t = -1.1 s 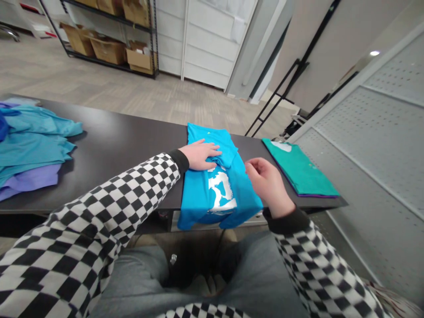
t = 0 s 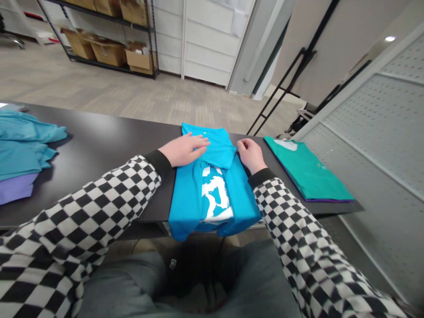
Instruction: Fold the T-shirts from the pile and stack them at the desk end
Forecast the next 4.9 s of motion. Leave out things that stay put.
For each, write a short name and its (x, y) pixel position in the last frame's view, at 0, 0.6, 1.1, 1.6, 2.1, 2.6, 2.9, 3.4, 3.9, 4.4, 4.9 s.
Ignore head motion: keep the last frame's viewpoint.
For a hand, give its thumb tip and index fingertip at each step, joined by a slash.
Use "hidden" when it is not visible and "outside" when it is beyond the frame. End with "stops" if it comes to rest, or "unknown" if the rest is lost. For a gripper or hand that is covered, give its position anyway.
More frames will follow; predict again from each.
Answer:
left hand: (206, 151)/(211, 146) (201, 155)/(202, 145) (200, 156)/(202, 145) (201, 156)/(201, 143) (185, 139)/(189, 135) (185, 129)/(182, 130) (178, 125)/(177, 127) (202, 148)/(202, 137) (201, 148)/(202, 136) (206, 155)/(208, 145) (204, 150)/(204, 142)
right hand: (239, 142)/(237, 145) (200, 233)/(197, 227) (196, 232)/(197, 237) (214, 223)/(211, 224) (218, 223)/(214, 212) (213, 224)/(211, 208) (212, 224)/(212, 207) (221, 227)/(219, 207) (215, 227)/(208, 217) (214, 231)/(208, 236) (214, 246)/(214, 241)

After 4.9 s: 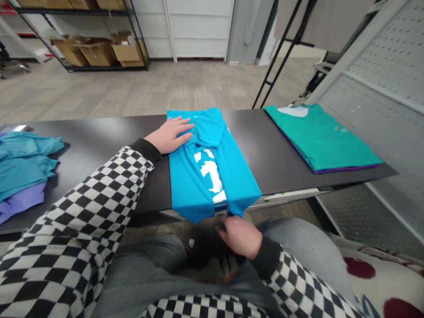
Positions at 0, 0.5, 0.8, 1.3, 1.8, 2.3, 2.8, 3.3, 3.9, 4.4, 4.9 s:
bright turquoise T-shirt with white print: (209, 163) (211, 168) (211, 168) (210, 167) (207, 170) (203, 170) (206, 179) (209, 206) (211, 237) (209, 252) (200, 193)
left hand: (192, 135)/(194, 127) (148, 206)/(154, 199) (208, 231)/(211, 226) (232, 207)/(230, 211) (220, 212)/(216, 217) (184, 221)/(177, 222) (197, 238)/(193, 217) (189, 287)/(185, 267) outside/(185, 302) outside (154, 226)/(170, 216)
right hand: (218, 228)/(219, 223) (258, 205)/(253, 207) (244, 208)/(244, 212) (242, 217)/(241, 214) (239, 213)/(237, 208) (229, 217)/(228, 214) (223, 238)/(217, 215) (240, 277)/(236, 256) outside/(253, 304) outside (282, 218)/(269, 204)

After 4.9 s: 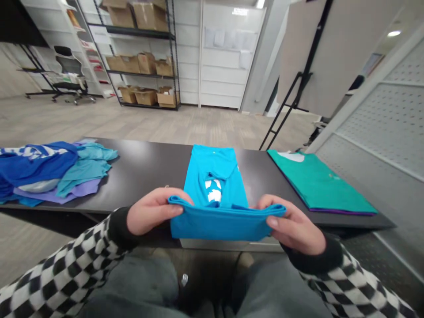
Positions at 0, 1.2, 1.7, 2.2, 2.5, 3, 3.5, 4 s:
bright turquoise T-shirt with white print: (217, 194) (211, 165) (213, 156) (214, 174) (215, 186) (221, 216) (220, 235) (216, 201)
left hand: (188, 209)/(195, 208) (196, 150)/(198, 143) (209, 194)/(215, 179) (206, 217)/(203, 188) (184, 217)/(195, 209) (160, 245)/(178, 244) (191, 178)/(187, 184) (195, 161)/(191, 163)

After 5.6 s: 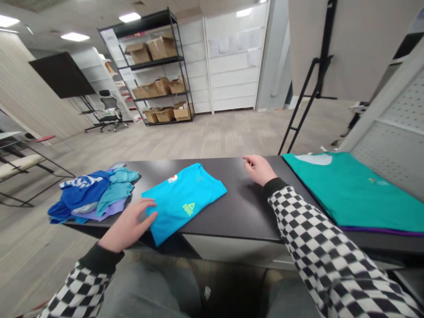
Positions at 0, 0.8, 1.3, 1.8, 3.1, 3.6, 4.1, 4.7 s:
bright turquoise T-shirt with white print: (184, 199) (207, 203) (217, 214) hidden (356, 172) (357, 191) (362, 192) (353, 190)
left hand: (157, 212)/(157, 205) (189, 238)/(197, 223) (183, 239)/(191, 233) (227, 198)/(225, 195) (340, 194)/(338, 198) (346, 230)/(342, 233) (351, 232)/(340, 233) (292, 158)/(286, 165)
right hand: (244, 163)/(239, 160) (221, 197)/(219, 188) (259, 237)/(256, 234) outside/(417, 226) outside/(411, 200) outside/(421, 224) outside (392, 199)/(379, 194)

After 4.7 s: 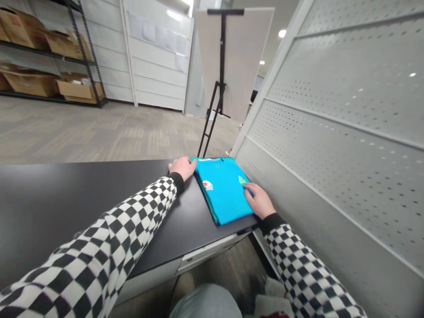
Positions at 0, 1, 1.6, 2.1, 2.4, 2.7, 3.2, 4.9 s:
bright turquoise T-shirt with white print: (224, 188) (222, 189) (215, 187) (215, 188) (214, 188) (208, 195) stops
left hand: (195, 160)/(192, 168) (217, 182)/(215, 169) (210, 183)/(204, 170) (177, 179)/(183, 171) (62, 201)/(75, 193) (52, 206)/(54, 207) (52, 206)/(56, 208) unknown
right hand: (246, 188)/(242, 186) (248, 191)/(243, 188) (227, 167)/(226, 162) (228, 168)/(227, 163) (228, 167)/(228, 164) (221, 161)/(222, 160) outside outside

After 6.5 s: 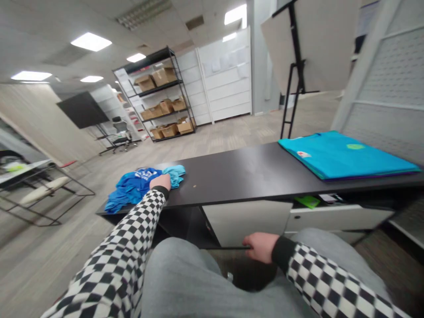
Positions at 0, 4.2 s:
pale aqua T-shirt: (174, 175) (250, 182)

